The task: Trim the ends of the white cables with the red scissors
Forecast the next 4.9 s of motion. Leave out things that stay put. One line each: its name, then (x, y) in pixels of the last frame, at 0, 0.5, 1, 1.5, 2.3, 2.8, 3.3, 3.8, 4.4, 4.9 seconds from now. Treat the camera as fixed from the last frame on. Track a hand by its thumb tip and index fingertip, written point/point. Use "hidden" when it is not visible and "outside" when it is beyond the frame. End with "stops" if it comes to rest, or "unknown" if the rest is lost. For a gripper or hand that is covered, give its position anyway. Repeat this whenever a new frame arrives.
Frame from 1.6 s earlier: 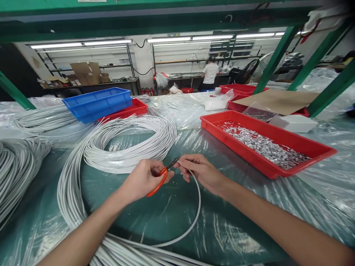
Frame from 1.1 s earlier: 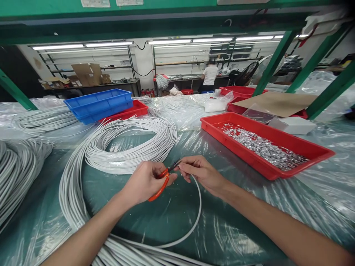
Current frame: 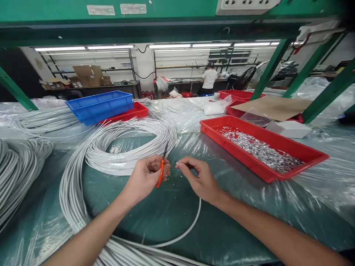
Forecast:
red scissors: (163, 164) (163, 168) (161, 166) (163, 168) (163, 169) (161, 170) (160, 171) (168, 168) (162, 173) (161, 168)
single white cable: (196, 219) (201, 222) (199, 219) (200, 221) (198, 220) (201, 228) (203, 225) (199, 223) (202, 225) (202, 222)
left hand: (172, 168)/(169, 168) (177, 172)/(171, 178) (176, 169)/(170, 175) stops
right hand: (180, 163)/(176, 169) (176, 171)/(176, 182) (175, 166)/(174, 175) (176, 170)/(175, 176) (176, 170)/(178, 178) (175, 173)/(174, 176) (174, 174)/(175, 177) (179, 171)/(182, 181) (173, 171)/(173, 184) (176, 175)/(175, 183)

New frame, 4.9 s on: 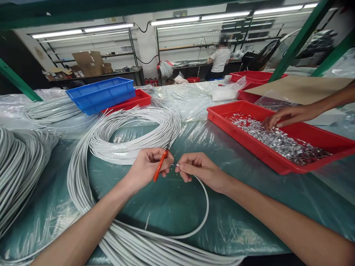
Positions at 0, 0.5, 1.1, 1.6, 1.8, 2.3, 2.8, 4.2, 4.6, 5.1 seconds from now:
red scissors: (163, 158) (162, 158) (165, 161) (168, 165) (169, 166) (169, 166) (170, 167) (169, 172) (169, 169) (165, 161)
single white cable: (206, 214) (204, 214) (205, 209) (199, 203) (199, 204) (200, 205) (201, 205) (202, 212) (200, 213) (203, 210)
left hand: (176, 164)/(172, 164) (176, 160)/(167, 165) (171, 165)/(171, 166) (175, 168)/(161, 171) (177, 169)/(162, 173) (179, 171)/(162, 174) (182, 172)/(163, 176) (180, 170)/(164, 178) (179, 170)/(164, 176) (175, 161)/(168, 165)
right hand: (178, 165)/(177, 173) (179, 161)/(181, 170) (175, 161)/(175, 173) (184, 148)/(182, 156) (184, 151)/(181, 158) (184, 152)/(185, 163) (184, 152)/(185, 161) (186, 159)/(183, 165) (184, 158)/(186, 168) (184, 156)/(184, 165)

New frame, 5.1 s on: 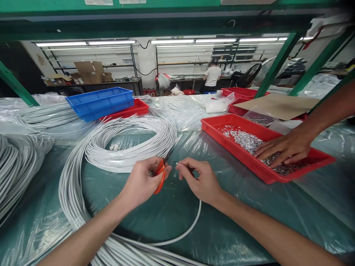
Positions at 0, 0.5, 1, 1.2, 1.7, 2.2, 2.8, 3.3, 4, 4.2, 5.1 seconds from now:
red scissors: (161, 169) (160, 171) (163, 168) (165, 168) (167, 171) (166, 171) (168, 174) (168, 175) (161, 172) (164, 169) (168, 183)
single white cable: (197, 218) (196, 220) (196, 221) (196, 221) (196, 222) (198, 222) (201, 227) (204, 225) (191, 215) (194, 216) (199, 223)
left hand: (171, 169)/(164, 174) (169, 174)/(169, 176) (165, 175)/(166, 177) (165, 176)/(167, 178) (169, 177)/(168, 180) (166, 177)/(166, 182) (163, 181)/(160, 183) (166, 180)/(167, 183) (166, 178)/(167, 179) (167, 176)/(168, 178) (167, 189)/(172, 194)
right hand: (180, 164)/(179, 174) (175, 170)/(174, 180) (172, 169)/(175, 173) (171, 170)/(173, 175) (172, 173)/(172, 178) (174, 174)/(172, 177) (175, 178)/(179, 182) (174, 165)/(177, 171) (175, 169)/(173, 178) (174, 168)/(175, 178) (175, 183)/(180, 193)

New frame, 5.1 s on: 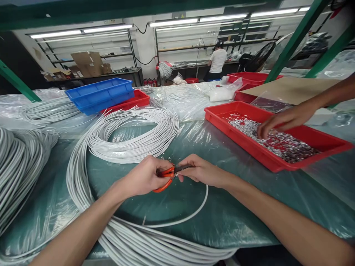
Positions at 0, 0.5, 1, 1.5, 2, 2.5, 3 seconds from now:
red scissors: (169, 173) (171, 175) (169, 171) (163, 161) (157, 154) (161, 159) (149, 142)
single white cable: (200, 209) (201, 212) (197, 208) (194, 204) (193, 204) (197, 210) (196, 212)
left hand: (168, 178)/(173, 183) (164, 179)/(172, 184) (166, 178)/(175, 180) (165, 168)/(164, 170) (160, 157)/(160, 158) (169, 163)/(170, 163) (157, 146)/(156, 145)
right hand: (176, 172)/(182, 181) (178, 172)/(182, 181) (172, 170)/(175, 179) (174, 161)/(176, 171) (179, 144)/(179, 155) (174, 156)/(175, 169) (185, 148)/(181, 151)

